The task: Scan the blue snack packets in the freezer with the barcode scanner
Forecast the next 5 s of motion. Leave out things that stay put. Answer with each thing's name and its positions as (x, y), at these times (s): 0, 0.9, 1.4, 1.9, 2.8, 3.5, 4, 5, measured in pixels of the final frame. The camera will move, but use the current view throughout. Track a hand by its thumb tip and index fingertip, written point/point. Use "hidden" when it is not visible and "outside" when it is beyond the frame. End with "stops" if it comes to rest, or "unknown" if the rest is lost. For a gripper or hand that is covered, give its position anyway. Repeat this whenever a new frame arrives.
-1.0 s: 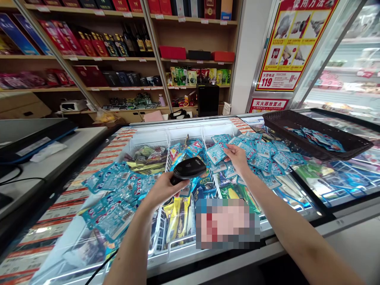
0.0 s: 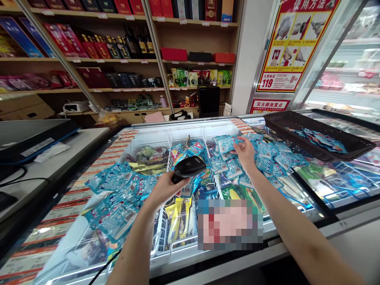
black handheld barcode scanner: (189, 167) (178, 160) (160, 157) (172, 161) (193, 167) (195, 167) (189, 163) (98, 180)
blue snack packet: (185, 188) (185, 188) (185, 188) (200, 176) (217, 149) (216, 151) (235, 144) hidden
left hand: (190, 181)/(185, 187) (181, 173)/(178, 177) (167, 166)/(165, 173) unknown
right hand: (234, 143)/(236, 138) (219, 156)/(215, 150) (200, 193)/(187, 181) (202, 181)/(202, 166) (227, 147)/(230, 146) (224, 149)/(227, 148) (240, 144)/(245, 139) (172, 194)/(168, 175)

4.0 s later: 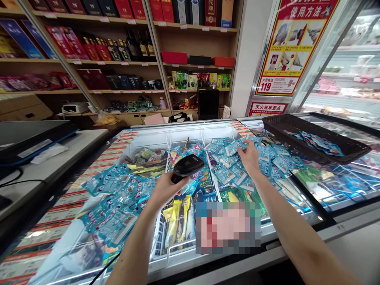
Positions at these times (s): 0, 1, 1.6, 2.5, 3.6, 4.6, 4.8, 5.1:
black handheld barcode scanner: (188, 165) (97, 183) (14, 214) (69, 195) (179, 155) (193, 167) stops
heap of blue snack packets: (117, 200) (117, 200) (113, 202) (136, 180) (175, 163) stops
blue snack packet: hidden hidden hidden hidden (203, 164) (222, 155) stops
left hand: (190, 179)/(185, 184) (105, 203)/(101, 214) (25, 233)/(27, 245) (75, 211)/(72, 223) (182, 167)/(177, 174) (194, 179)/(189, 183) stops
right hand: (238, 147)/(243, 142) (171, 196)/(167, 178) (124, 228)/(124, 200) (131, 186)/(136, 172) (204, 173)/(206, 155) (231, 154)/(232, 153) stops

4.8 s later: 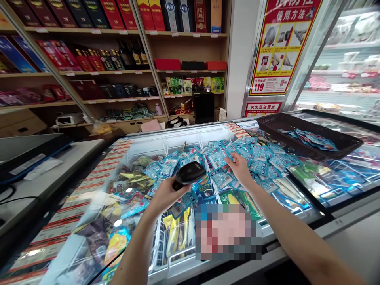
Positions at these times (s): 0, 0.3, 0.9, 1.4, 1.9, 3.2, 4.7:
black handheld barcode scanner: (189, 173) (191, 175) (192, 175) (192, 175) (191, 174) (165, 166) (183, 170)
left hand: (191, 187)/(187, 189) (192, 188)/(187, 189) (193, 189)/(187, 192) (193, 188)/(187, 191) (192, 187)/(187, 190) (170, 178)/(167, 184) (186, 185)/(180, 190)
right hand: (226, 158)/(228, 156) (226, 158)/(228, 157) (224, 159)/(226, 157) (224, 159)/(226, 158) (226, 157)/(228, 154) (190, 165)/(190, 153) (224, 152)/(226, 149)

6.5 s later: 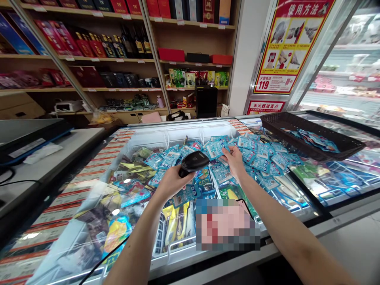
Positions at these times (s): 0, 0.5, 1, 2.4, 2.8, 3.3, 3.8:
black handheld barcode scanner: (194, 162) (192, 161) (180, 156) (185, 157) (195, 159) (196, 164) (197, 165)
blue snack packet: (217, 148) (224, 144) (236, 141) hidden hidden hidden hidden
blue snack packet: hidden hidden hidden (213, 154) (221, 153) (218, 154) (217, 154)
left hand: (196, 174)/(190, 177) (194, 172)/(190, 174) (184, 167)/(180, 171) (188, 169)/(183, 172) (197, 171)/(191, 174) (198, 178)/(192, 181) (198, 179)/(192, 183)
right hand: (224, 149)/(226, 149) (230, 145)/(235, 143) (244, 145)/(246, 137) (219, 151)/(221, 143) (231, 149)/(231, 145) (228, 151)/(228, 147) (227, 152)/(227, 147)

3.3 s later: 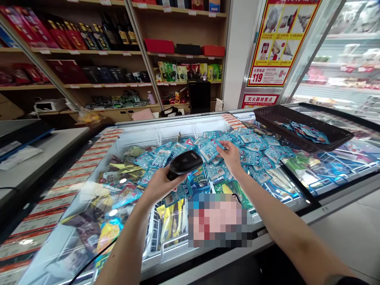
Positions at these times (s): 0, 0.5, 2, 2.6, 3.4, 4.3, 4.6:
black handheld barcode scanner: (185, 163) (186, 164) (168, 156) (163, 157) (164, 157) (180, 164) (180, 164)
blue snack packet: (209, 151) (208, 151) (238, 137) hidden hidden hidden hidden
blue snack packet: hidden hidden (178, 173) (175, 175) (199, 160) (209, 147) (209, 146)
left hand: (187, 177)/(182, 180) (187, 178)/(181, 182) (171, 170)/(166, 174) (167, 169)/(163, 173) (168, 170)/(164, 175) (181, 178)/(178, 179) (181, 177)/(178, 178)
right hand: (218, 147)/(219, 143) (217, 148)/(218, 144) (239, 142)/(245, 134) (189, 184)/(179, 173) (202, 162)/(204, 150) (217, 147)/(219, 146) (217, 147)/(219, 146)

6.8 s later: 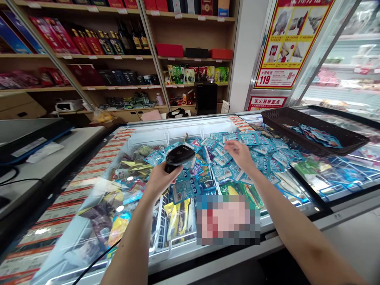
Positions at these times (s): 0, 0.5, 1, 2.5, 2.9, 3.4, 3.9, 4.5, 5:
black handheld barcode scanner: (179, 156) (166, 152) (175, 155) (194, 165) (193, 164) (177, 156) (172, 154) (163, 153) (172, 156)
blue snack packet: (184, 190) (182, 191) (204, 170) (217, 152) (218, 149) (247, 137) hidden hidden hidden
left hand: (182, 169)/(177, 173) (170, 164)/(168, 168) (178, 167)/(174, 171) (195, 178)/(189, 184) (194, 176)/(188, 181) (180, 169)/(177, 173) (176, 167)/(172, 173) (168, 164)/(166, 171) (176, 168)/(172, 173)
right hand: (228, 148)/(225, 145) (192, 200)/(189, 177) (211, 164)/(209, 151) (225, 148)/(225, 143) (230, 145)/(228, 142) (247, 141)/(253, 135) (228, 145)/(229, 138) (185, 152)/(179, 145) (195, 161)/(190, 148)

